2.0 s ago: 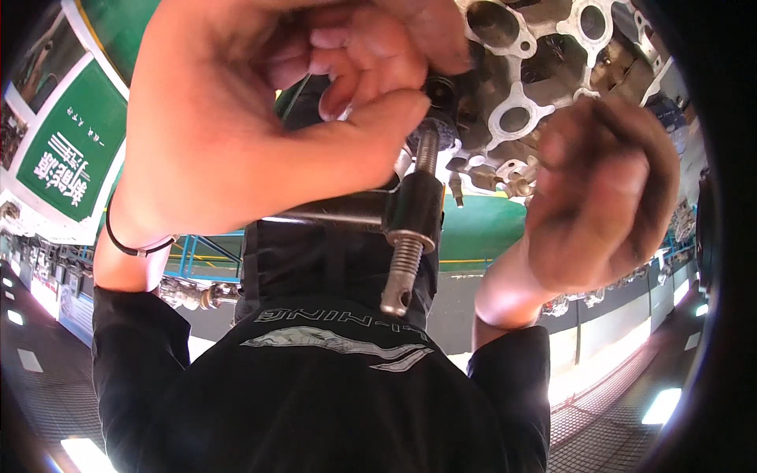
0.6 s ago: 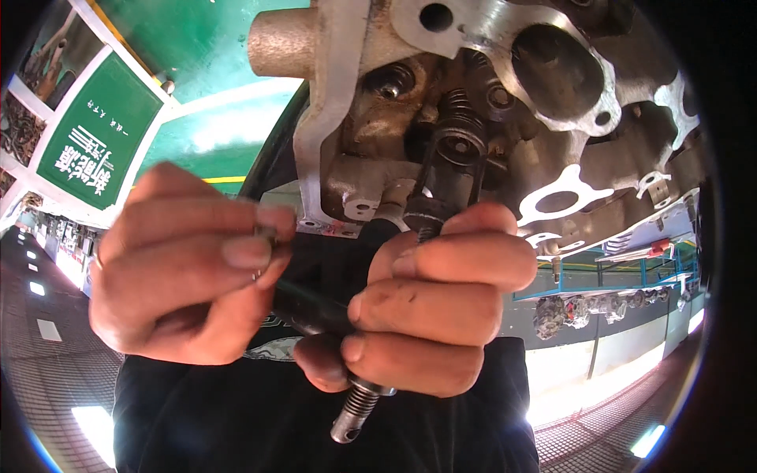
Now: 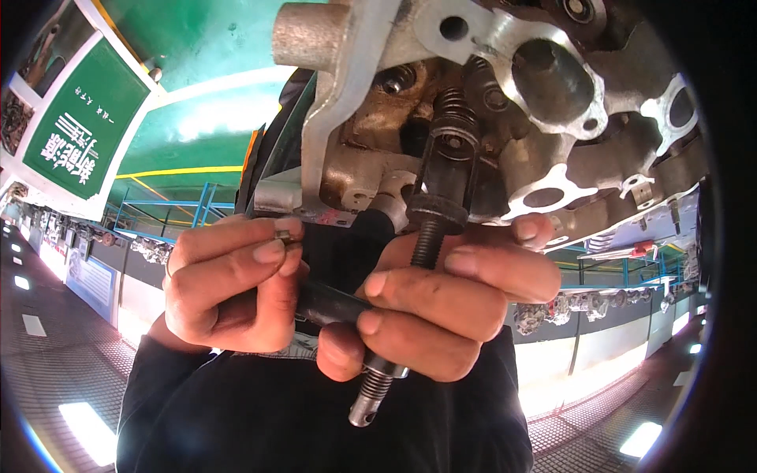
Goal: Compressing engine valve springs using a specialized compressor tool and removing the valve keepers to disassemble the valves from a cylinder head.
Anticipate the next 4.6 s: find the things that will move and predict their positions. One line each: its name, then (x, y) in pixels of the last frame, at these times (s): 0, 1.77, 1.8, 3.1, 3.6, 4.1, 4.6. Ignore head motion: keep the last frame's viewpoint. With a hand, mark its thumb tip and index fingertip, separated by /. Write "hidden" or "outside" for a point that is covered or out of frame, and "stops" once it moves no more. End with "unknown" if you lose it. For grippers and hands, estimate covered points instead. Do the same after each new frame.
black C-clamp valve spring compressor: (408, 296) (443, 321) (442, 321) (376, 296) (363, 303) (329, 264) (299, 254)
small metal valve keeper: (284, 238) (344, 253) (340, 253) hidden hidden hidden hidden
left hand: (290, 254)/(253, 248) (324, 266)/(318, 253) (322, 266)/(317, 249) (335, 185)/(378, 163) (389, 159)/(424, 146) (419, 162)/(419, 150) (395, 128)/(385, 128)
right hand: (312, 354)/(365, 324) (326, 354)/(385, 328) (327, 354)/(386, 327) (322, 285)/(338, 307) (337, 272)/(341, 302) (304, 303)/(319, 290) (296, 327)/(319, 285)

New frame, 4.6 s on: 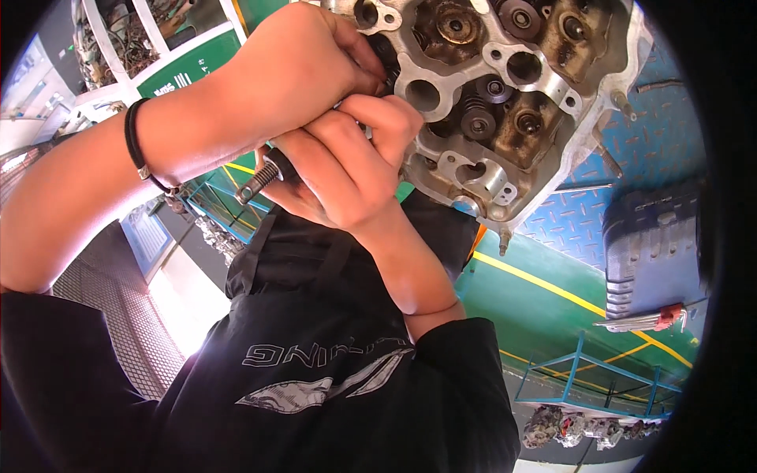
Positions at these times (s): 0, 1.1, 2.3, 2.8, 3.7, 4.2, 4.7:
black C-clamp valve spring compressor: (296, 151) (289, 149) (328, 195) (361, 226) (356, 242) (358, 242) (303, 208)
left hand: (365, 80)/(366, 86) (370, 75)/(377, 82) (274, 258)/(327, 196) (332, 245)/(330, 194) (329, 218)/(328, 202) (341, 233)/(333, 196) (327, 243)/(324, 184)
right hand: (265, 174)/(286, 131) (273, 163)/(281, 127) (276, 168)/(292, 168) (349, 224)/(352, 211) (440, 210)/(440, 131) (433, 212)/(432, 138) (421, 212)/(415, 128)

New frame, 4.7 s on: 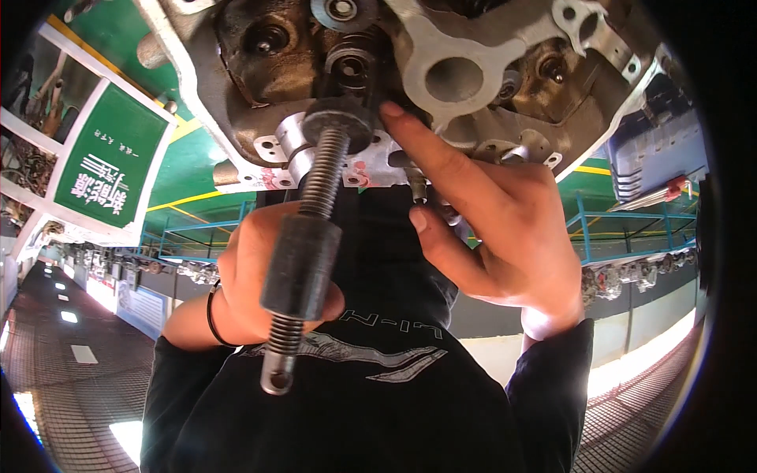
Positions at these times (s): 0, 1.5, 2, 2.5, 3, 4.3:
black C-clamp valve spring compressor: (300, 266) (382, 306) (386, 303) (402, 304) (393, 307) (279, 222)
left hand: (352, 291)/(305, 222) (380, 315)/(354, 242) (383, 314)/(356, 238) (385, 313)/(360, 245) (380, 316)/(357, 240) (315, 241)/(297, 212)
right hand: (441, 210)/(403, 116) (455, 225)/(411, 125) (440, 223)/(404, 112) (439, 213)/(404, 99) (429, 214)/(407, 99) (640, 85)/(646, 74)

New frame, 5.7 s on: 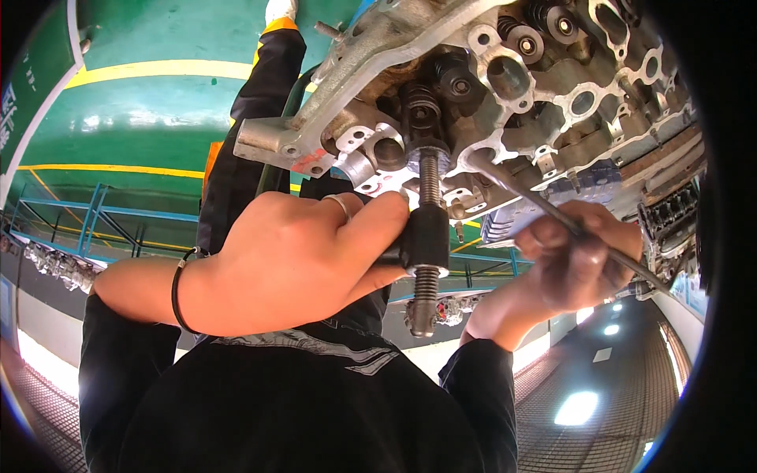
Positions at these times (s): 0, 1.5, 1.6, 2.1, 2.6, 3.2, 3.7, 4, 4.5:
black C-clamp valve spring compressor: (426, 240) (455, 253) (460, 255) (460, 256) (451, 257) (398, 224) stops
small metal valve keeper: hidden hidden hidden hidden hidden (530, 223) (539, 183) (479, 152) (381, 117)
flexible magnetic pickup tool: (577, 229) (586, 189) (589, 186) (577, 185) (600, 218) (630, 296) (631, 263) (620, 253) (565, 225)
left hand: (381, 271)/(388, 210) (384, 288)/(383, 228) (379, 288)/(382, 230) (380, 289)/(384, 229) (389, 283)/(379, 231) (375, 251)/(380, 187) (429, 160)/(442, 109) (400, 122)/(392, 79) (360, 132)/(358, 109)
right hand: (599, 249)/(593, 216) (542, 166)/(563, 154) (542, 164)/(563, 151) (518, 158)/(548, 145) (593, 219)/(600, 181) (635, 334)/(636, 281) (644, 305)/(638, 253) (634, 300)/(631, 250) (584, 229)/(578, 210)

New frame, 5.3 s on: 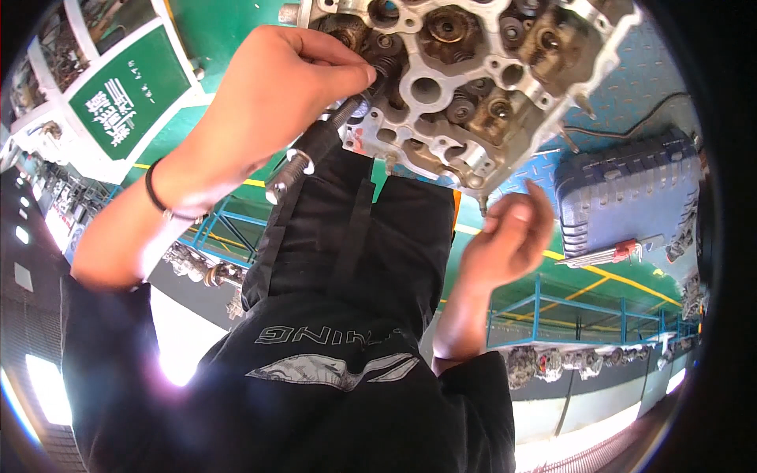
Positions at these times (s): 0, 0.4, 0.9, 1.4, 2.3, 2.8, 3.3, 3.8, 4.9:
black C-clamp valve spring compressor: (316, 144) (316, 144) (316, 144) (316, 144) (321, 191) (333, 197) (298, 191) (293, 185) (359, 191)
flexible magnetic pickup tool: (627, 131) (627, 131) (627, 131) (627, 131) (627, 131) (627, 131) (627, 131) (627, 131) (503, 111)
left hand: (370, 78)/(362, 79) (351, 68)/(347, 72) (345, 67)/(342, 69) (331, 63)/(324, 66) (294, 214)/(294, 162) (312, 221)/(326, 156) (288, 190)/(294, 158) (285, 188)/(283, 165) (320, 213)/(330, 159)
right hand: (522, 204)/(531, 181) (514, 241)/(522, 221) (504, 235)/(506, 217) (497, 232)/(495, 218) (360, 236)/(405, 148) (361, 223)/(405, 129) (602, 187)/(605, 177) (567, 128)/(566, 143) (534, 100)/(504, 103)

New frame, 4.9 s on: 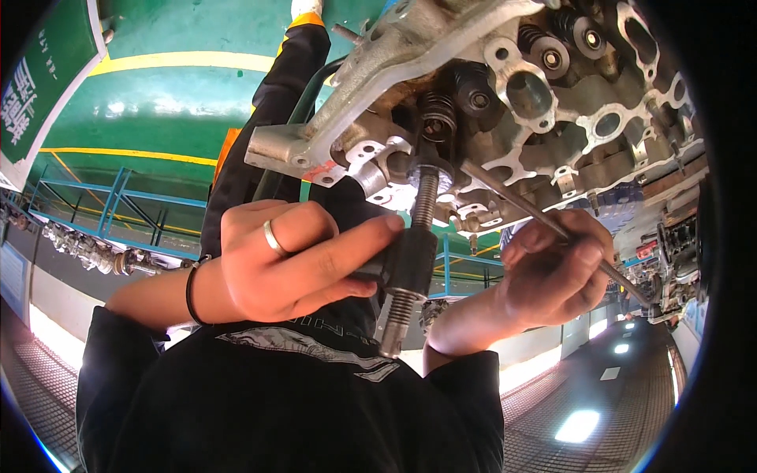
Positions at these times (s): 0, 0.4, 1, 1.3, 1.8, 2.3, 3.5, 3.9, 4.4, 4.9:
black C-clamp valve spring compressor: (410, 263) (421, 263) (414, 262) (414, 262) (414, 262) (414, 262) (414, 262) (414, 262) (416, 271) (415, 285)
small metal valve keeper: hidden hidden hidden (520, 226) (541, 202) (541, 225) (462, 301) (484, 219) hidden hidden
flexible magnetic pickup tool: (582, 248) (571, 227) (610, 302) (622, 331) (632, 309) (634, 307) (666, 232) hidden hidden hidden
left hand: (361, 285)/(375, 221) (361, 286)/(388, 228) (341, 207)/(365, 129) (476, 222)/(516, 204) (498, 202)/(526, 192) (553, 210)/(518, 195) (422, 299)/(454, 282) (360, 325)/(385, 253) (338, 288)/(356, 227) (339, 301)/(361, 237)
right hand: (602, 250)/(565, 209) (562, 189)/(532, 173) (628, 308)/(605, 261) (629, 316)/(600, 268) (633, 296)/(608, 251) (636, 298)/(617, 260) (441, 341)/(447, 270) (467, 230)/(483, 212) (460, 191)/(476, 181) (450, 196)/(462, 179)

